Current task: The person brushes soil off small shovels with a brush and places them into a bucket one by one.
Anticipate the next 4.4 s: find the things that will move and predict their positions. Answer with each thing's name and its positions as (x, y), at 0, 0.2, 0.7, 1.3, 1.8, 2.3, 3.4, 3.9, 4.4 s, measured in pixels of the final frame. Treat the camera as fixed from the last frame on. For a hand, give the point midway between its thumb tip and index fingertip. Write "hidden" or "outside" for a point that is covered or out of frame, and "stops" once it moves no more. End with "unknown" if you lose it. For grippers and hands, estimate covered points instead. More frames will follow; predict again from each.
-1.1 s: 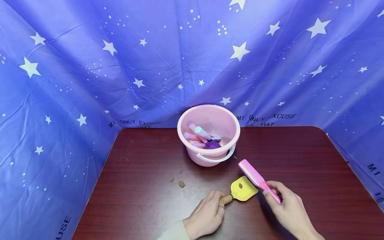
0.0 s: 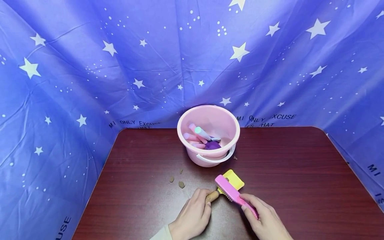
small yellow shovel with wooden handle: (230, 183) (230, 183) (223, 189) (223, 189) (223, 189) (222, 190) (225, 186) (225, 184) (228, 183)
pink scrub brush: (235, 195) (234, 195) (235, 193) (243, 187) (249, 182) (235, 194) (255, 182) (251, 185) (242, 196)
right hand: (247, 202) (246, 202) (247, 200) (255, 195) (261, 190) (248, 202) (267, 188) (263, 193) (251, 205)

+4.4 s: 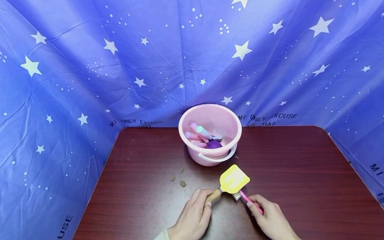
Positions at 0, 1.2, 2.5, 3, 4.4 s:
pink scrub brush: (244, 195) (249, 189) (236, 201) (242, 198) (263, 185)
right hand: (253, 205) (260, 197) (250, 212) (254, 208) (272, 198)

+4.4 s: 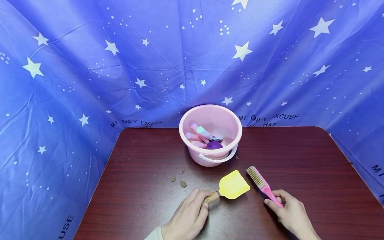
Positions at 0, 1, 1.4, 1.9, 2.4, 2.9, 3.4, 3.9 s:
small yellow shovel with wooden handle: (229, 187) (226, 157) (218, 143) (213, 133) (214, 135) (217, 139) (217, 142) (218, 144)
pink scrub brush: (263, 185) (268, 180) stops
left hand: (215, 201) (207, 172) (199, 156) (199, 143) (203, 140) (210, 141) (210, 142) (214, 146)
right hand: (273, 199) (280, 192) (279, 191) (280, 190) (278, 190) (277, 193) stops

